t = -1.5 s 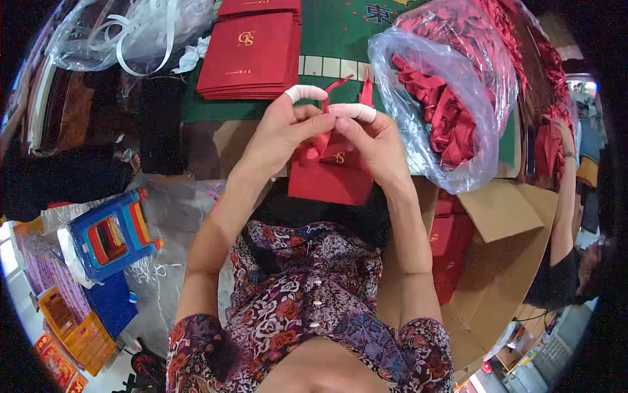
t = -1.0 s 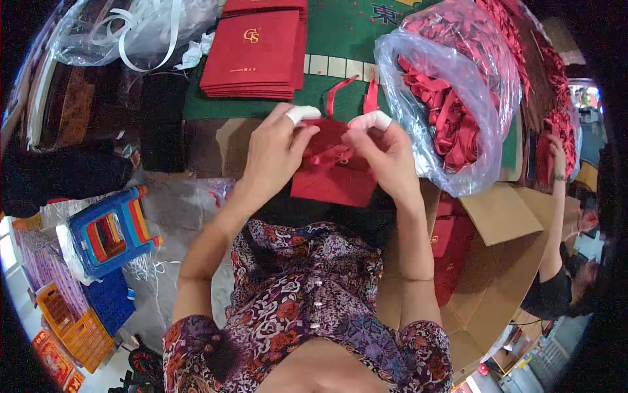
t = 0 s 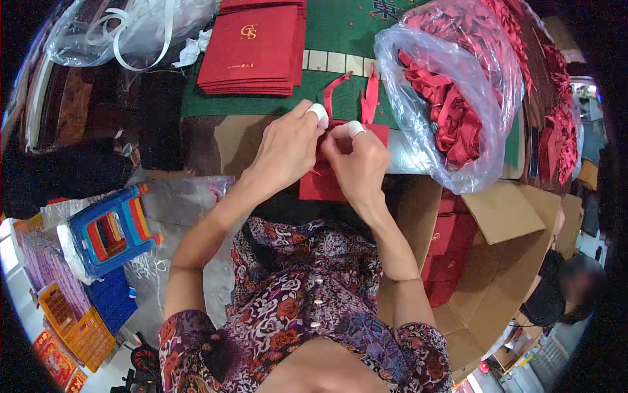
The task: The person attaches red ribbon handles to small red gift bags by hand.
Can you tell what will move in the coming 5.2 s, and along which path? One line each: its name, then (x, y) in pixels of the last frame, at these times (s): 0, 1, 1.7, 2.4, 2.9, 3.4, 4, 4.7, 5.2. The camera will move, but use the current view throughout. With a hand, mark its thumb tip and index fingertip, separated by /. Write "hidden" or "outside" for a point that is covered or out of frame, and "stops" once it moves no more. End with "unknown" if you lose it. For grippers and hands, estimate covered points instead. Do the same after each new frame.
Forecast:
red paper gift bag: (329, 165) (345, 166) (346, 165) (348, 167) (346, 164) (352, 144) (349, 158) outside (363, 2)
red satin ribbon: (323, 147) (344, 157) (339, 134) (345, 151) (350, 139) (358, 118) (377, 79) outside outside
left hand: (316, 129)/(316, 125) (329, 143)/(326, 134) (328, 140)/(327, 131) (346, 117)/(332, 108) (349, 110)/(342, 108) (325, 146)/(323, 113) (331, 176)/(320, 124) outside (314, 9)/outside
right hand: (332, 136)/(337, 134) (346, 128)/(352, 123) (345, 97)/(342, 101) (364, 107)/(369, 104) (357, 107)/(352, 102) (385, 91)/(377, 91) (398, 57)/(392, 55) (412, 161)/(414, 151) (395, 167)/(395, 157)

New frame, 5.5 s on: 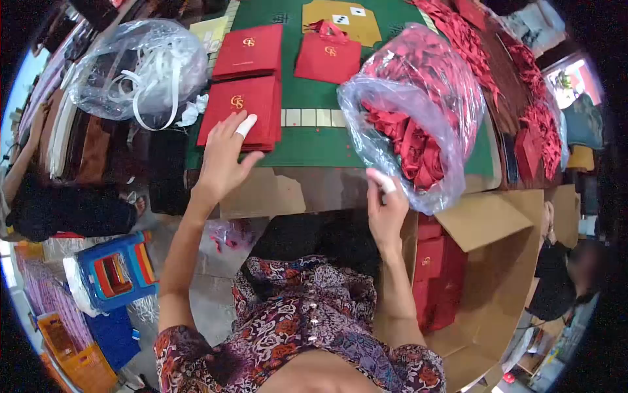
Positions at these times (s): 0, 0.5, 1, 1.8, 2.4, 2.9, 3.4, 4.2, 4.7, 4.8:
red paper gift bag: (240, 110) (269, 159) (318, 188) (322, 197) (320, 201) (319, 202) (319, 200) (322, 194) (308, 189) (308, 189)
red satin ribbon: hidden (378, 114) (400, 135) (380, 153) (376, 156) (386, 150) (349, 185) (341, 191) (327, 202) (319, 194)
left hand: (259, 152)/(252, 116) (287, 197)/(293, 188) (347, 235)/(350, 214) (325, 177)/(321, 157) (319, 175)/(320, 162) (324, 186)/(325, 176) (330, 191)/(328, 180) (323, 171)/(321, 155) (322, 224)/(329, 229) (312, 215)/(322, 219)
right hand: (372, 181)/(372, 171) (374, 128)/(374, 116) (381, 161)/(383, 156) (342, 168)/(345, 162) (332, 172)/(336, 165) (340, 171)/(342, 171) (332, 166)/(333, 172) (338, 196)/(340, 196) (334, 183)/(339, 184) (342, 190)/(351, 188)

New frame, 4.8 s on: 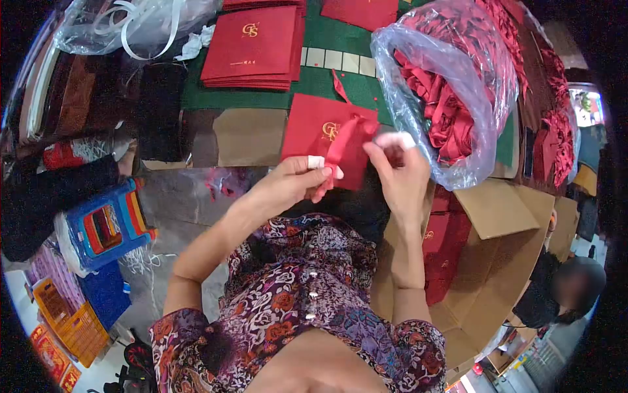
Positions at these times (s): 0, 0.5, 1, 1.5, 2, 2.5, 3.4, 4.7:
red paper gift bag: (328, 140) (328, 140) (323, 145) (321, 146) (322, 152) (335, 159) (327, 170) (333, 156)
red satin ribbon: (339, 147) (335, 160) (341, 96) (336, 93) (342, 97) (344, 142) (346, 153) (349, 155)
left hand: (328, 171)/(340, 177) (332, 190)/(332, 191) (305, 114)/(308, 98) (305, 111)/(306, 103) (315, 119)/(312, 112) (327, 140)/(325, 129) (324, 127)/(318, 117) (333, 114)/(328, 99)
right hand: (368, 147)/(378, 147) (342, 202)/(339, 198) (328, 120)/(331, 113) (320, 119)/(325, 113) (318, 126)/(328, 118) (337, 123)/(341, 123) (345, 98)/(353, 98) (346, 103)/(343, 104)

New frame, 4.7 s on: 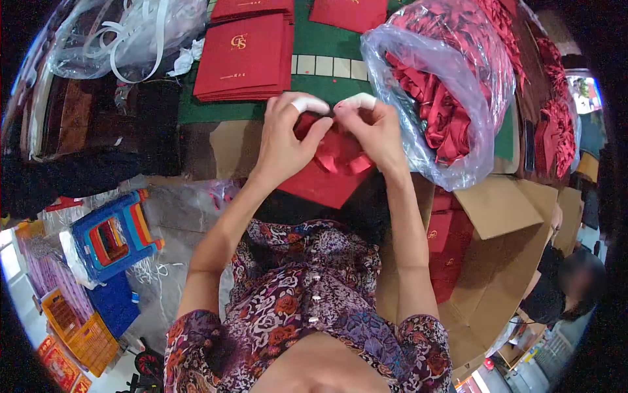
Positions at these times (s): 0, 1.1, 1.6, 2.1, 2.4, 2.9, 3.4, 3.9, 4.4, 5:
red paper gift bag: (328, 164) (298, 132) (322, 142) (327, 145) (328, 146) (332, 142) (337, 151) (338, 154) (342, 154) (336, 158)
red satin ribbon: (343, 162) (324, 86) (332, 84) (329, 83) (331, 83) (324, 74) (315, 76) (314, 81) stops
red satin ribbon: hidden (435, 107) (410, 103) (328, 106) (326, 114) (348, 95) (333, 164) (342, 169) (334, 176) (340, 167)
left hand: (325, 123)/(319, 108) (285, 163)/(288, 137) (348, 146)/(349, 129) (310, 130)/(309, 110) (300, 132)/(297, 115) (341, 126)/(350, 106) (341, 129)/(345, 108) (340, 125)/(345, 113) (344, 128)/(350, 119) (341, 127)/(345, 118)
right hand: (338, 110)/(335, 111) (428, 120)/(438, 113) (372, 139)/(375, 130) (344, 161)/(333, 151) (364, 148)/(359, 135) (344, 147)/(359, 147) (363, 140)/(367, 134) (361, 133)/(370, 134) (358, 132)/(365, 131) (354, 132)/(359, 127)

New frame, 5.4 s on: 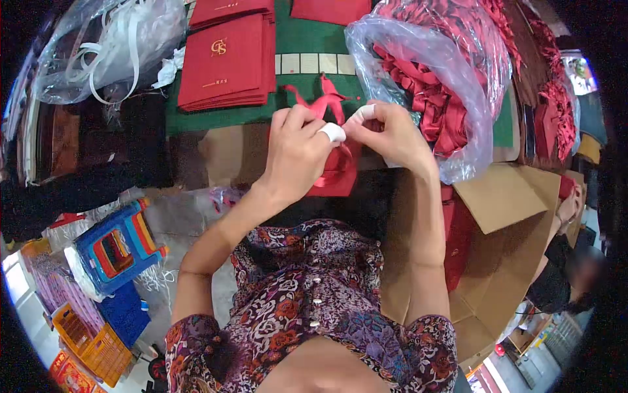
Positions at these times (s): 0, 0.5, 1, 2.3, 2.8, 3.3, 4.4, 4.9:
red paper gift bag: (324, 157) (331, 156) (326, 162) (312, 163) (309, 163) (314, 165) (328, 173) (322, 163)
red satin ribbon: (294, 92) (299, 92) (307, 88) (307, 93) (307, 94) (307, 95) (303, 99) (309, 92)
red satin ribbon: (341, 162) (346, 121) (344, 106) (317, 180) (306, 160) (318, 179) (319, 166) (328, 171)
left hand: (336, 143)/(338, 134) (335, 142)/(341, 132) (337, 137)/(338, 126) (286, 140)/(283, 121) (290, 140)/(291, 129) (294, 141)/(294, 134) (310, 149)/(303, 141) (314, 117)/(302, 104)
right hand: (348, 130)/(353, 131) (347, 115)/(346, 116) (349, 98)/(352, 90) (318, 145)/(320, 140) (313, 142)/(316, 135) (313, 140)/(324, 129) (319, 114)/(324, 118) (366, 97)/(371, 100)

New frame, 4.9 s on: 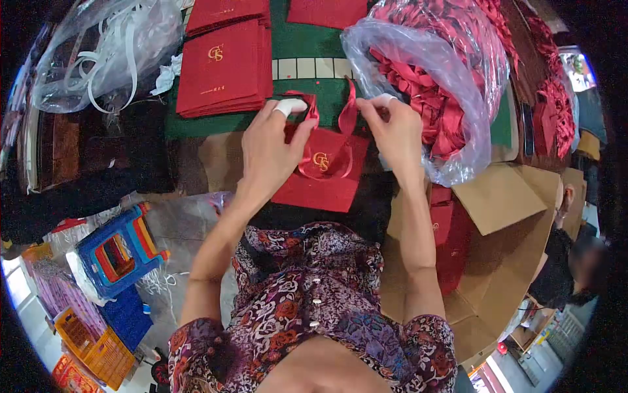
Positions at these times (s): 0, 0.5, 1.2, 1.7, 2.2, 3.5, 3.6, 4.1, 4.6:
red paper gift bag: (320, 168) (321, 168) (330, 154) (335, 176) outside outside stops
red paper gift bag: (218, 65) (218, 65) (218, 65) (218, 65) (218, 65) (222, 74) (238, 88) (324, 145) (321, 145)
red satin ribbon: (306, 97) (310, 97) (317, 97) (326, 114) hidden hidden hidden hidden hidden
red satin ribbon: (326, 176) (323, 177) (330, 134) (362, 99) outside outside outside outside hidden
red satin ribbon: hidden hidden hidden hidden hidden (409, 86) (390, 95) (376, 132) (363, 137)
left hand: (311, 123)/(299, 109) (316, 117)/(311, 102) (294, 128)/(285, 102) (310, 187)/(302, 140) outside (244, 70)/(211, 32) (257, 85)/(230, 38) (324, 140)/(323, 114) (307, 128)/(303, 111)
right hand: (363, 101)/(368, 104) (343, 112)/(344, 107) (359, 99)/(352, 97) (376, 68)/(373, 62) (400, 138)/(402, 127) (410, 100)/(417, 93) (401, 115)/(404, 108) (355, 172)/(359, 167) (400, 125)/(404, 123)

